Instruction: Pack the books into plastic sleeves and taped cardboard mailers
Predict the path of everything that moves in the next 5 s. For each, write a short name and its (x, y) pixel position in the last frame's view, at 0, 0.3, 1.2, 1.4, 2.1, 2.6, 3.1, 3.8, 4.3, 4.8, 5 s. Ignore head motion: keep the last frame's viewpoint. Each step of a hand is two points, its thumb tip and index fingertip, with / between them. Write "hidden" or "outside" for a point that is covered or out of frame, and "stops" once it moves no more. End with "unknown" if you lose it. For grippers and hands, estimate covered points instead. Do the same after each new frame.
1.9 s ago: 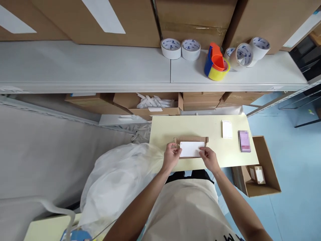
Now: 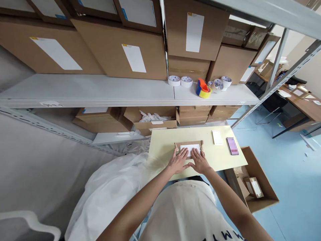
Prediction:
small taped cardboard mailer: (189, 149) (189, 149) (190, 152) (189, 152) (221, 163) (248, 182) (265, 193) (242, 169) (242, 169) hidden hidden
white shipping label: (190, 151) (190, 151) (190, 151) (189, 151) (239, 163) (277, 185) (295, 187) (279, 166) hidden hidden hidden
left hand: (190, 164)/(191, 151) (186, 164)/(187, 152) (182, 153)/(173, 145) (182, 151)/(175, 147) (227, 155)/(222, 151) (269, 174)/(262, 165) (287, 182)/(282, 172) (265, 171)/(264, 167) (225, 187)/(222, 183) outside outside
right hand: (189, 163)/(190, 152) (194, 163)/(194, 152) (199, 152)/(203, 143) (198, 151)/(202, 145) (250, 165)/(251, 165) (289, 196)/(289, 198) (300, 200)/(306, 206) (277, 164)/(274, 161) (231, 181)/(226, 174) (163, 240)/(160, 226) outside

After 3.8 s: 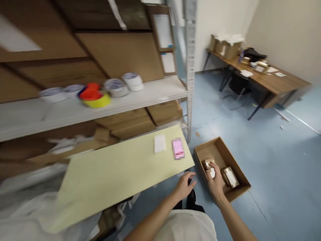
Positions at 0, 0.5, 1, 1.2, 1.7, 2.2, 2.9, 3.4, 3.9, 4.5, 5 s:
left hand: (194, 183)/(196, 176) outside/(97, 238) outside outside outside outside outside outside unknown
right hand: (208, 171)/(208, 166) (104, 234)/(103, 222) outside outside outside outside outside outside unknown

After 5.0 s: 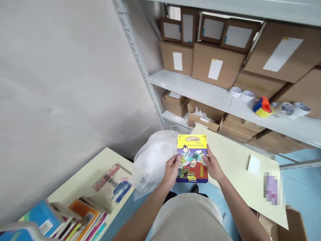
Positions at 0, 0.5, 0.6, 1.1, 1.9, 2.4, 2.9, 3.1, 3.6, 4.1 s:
yellow and purple cartoon book: (192, 159) (217, 153) (217, 148) (217, 145) (231, 150) (233, 148) (233, 150) (232, 151) (232, 151) (229, 148)
left hand: (181, 155)/(184, 158) (209, 154)/(208, 152) (207, 155)/(206, 153) (202, 153)/(203, 152) (216, 154)/(218, 157) (217, 151)/(214, 156) (217, 152)/(215, 156) (216, 152)/(214, 156) (214, 154)/(214, 155) (214, 155)/(215, 156)
right hand: (203, 155)/(204, 144) (227, 154)/(225, 147) (227, 153)/(227, 146) (228, 151)/(229, 147) (241, 142)/(239, 141) (236, 139)/(234, 135) (244, 145)/(241, 141) (244, 145)/(240, 141) (247, 144)/(242, 140) (240, 138)/(238, 139)

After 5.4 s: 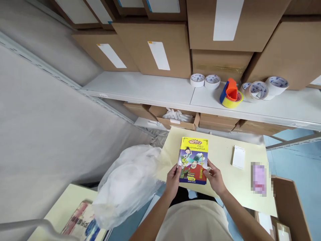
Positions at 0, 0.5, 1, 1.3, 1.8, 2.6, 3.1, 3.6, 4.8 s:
yellow and purple cartoon book: (193, 161) (184, 151) (179, 143) (177, 142) stops
orange and blue tape dispenser: (231, 94) (231, 94) (231, 94) (231, 94) (231, 94) (231, 94) (233, 104) (228, 160) (228, 165)
left hand: (181, 165)/(185, 163) (174, 156)/(174, 152) (170, 151)/(172, 145) (168, 151)/(170, 144) (169, 151)/(170, 144) (215, 112)/(214, 103) (225, 110)/(224, 104) (222, 168)/(220, 159) (223, 170)/(221, 166)
right hand: (204, 170)/(204, 157) (190, 158)/(194, 150) (182, 149)/(186, 144) (182, 148)/(184, 143) (183, 150)/(187, 144) (233, 109)/(241, 104) (237, 119)/(244, 111) (232, 175)/(236, 167) (232, 183)/(235, 172)

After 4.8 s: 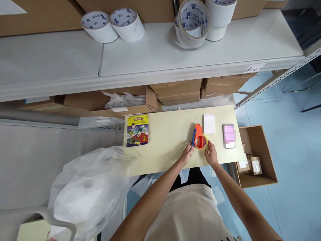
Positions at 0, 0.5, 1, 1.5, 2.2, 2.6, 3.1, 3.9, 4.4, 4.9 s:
translucent plastic sleeve: hidden hidden hidden outside (68, 229) outside hidden hidden (129, 176) (143, 162)
left hand: (193, 145)/(193, 141) (182, 157)/(181, 153) unknown
right hand: (206, 151)/(207, 141) (201, 154)/(200, 147) (143, 196)/(141, 189) (82, 238)/(67, 239) (60, 230)/(63, 232) outside unknown

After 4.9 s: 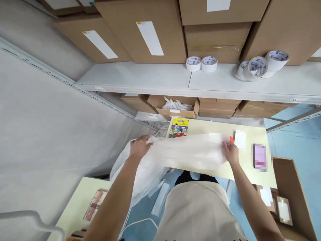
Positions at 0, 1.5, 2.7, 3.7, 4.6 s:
yellow and purple cartoon book: (179, 129) (179, 129) (178, 129) (203, 158) (203, 158)
translucent plastic sleeve: (190, 151) (192, 157) (186, 156) stops
left hand: (151, 143)/(150, 139) (181, 160)/(175, 149) (172, 133)/(173, 132) (192, 162)/(194, 158) (194, 164)/(198, 157)
right hand: (223, 141)/(222, 146) (204, 164)/(206, 153) (182, 135)/(184, 133) (211, 164)/(212, 165) unknown

